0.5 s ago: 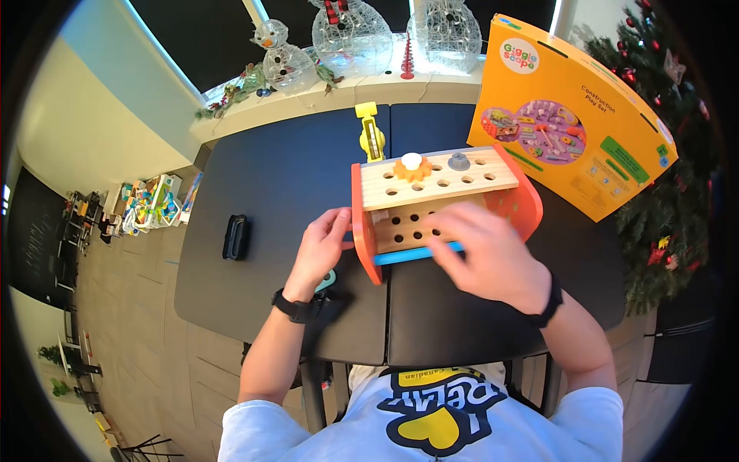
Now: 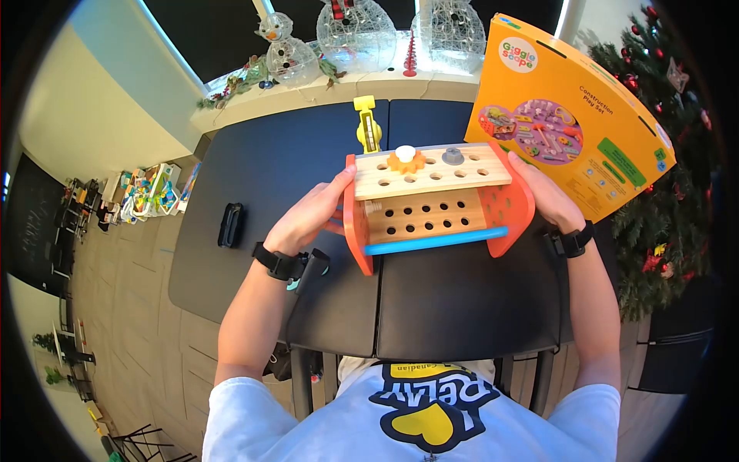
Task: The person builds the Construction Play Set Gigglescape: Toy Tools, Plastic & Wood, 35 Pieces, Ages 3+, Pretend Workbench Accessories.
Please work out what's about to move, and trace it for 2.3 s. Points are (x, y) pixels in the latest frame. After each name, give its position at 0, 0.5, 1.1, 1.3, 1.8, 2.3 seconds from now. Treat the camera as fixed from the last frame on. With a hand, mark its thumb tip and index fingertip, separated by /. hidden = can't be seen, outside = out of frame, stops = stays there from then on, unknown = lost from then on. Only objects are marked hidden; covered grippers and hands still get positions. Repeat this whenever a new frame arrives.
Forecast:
wooden toy workbench with red sides: (436, 202) (428, 177) (412, 189) stops
teal three-hole strip: (293, 284) (293, 284) (293, 284) (305, 272) (324, 204) (350, 189)
left hand: (348, 164)/(363, 188) (355, 214)/(351, 167) (331, 252)/(327, 210) (303, 285)/(304, 261) (314, 220)/(333, 187) (339, 204)/(353, 172)
right hand: (512, 152)/(494, 164) (508, 192)/(509, 147) (491, 227)/(498, 164) stops

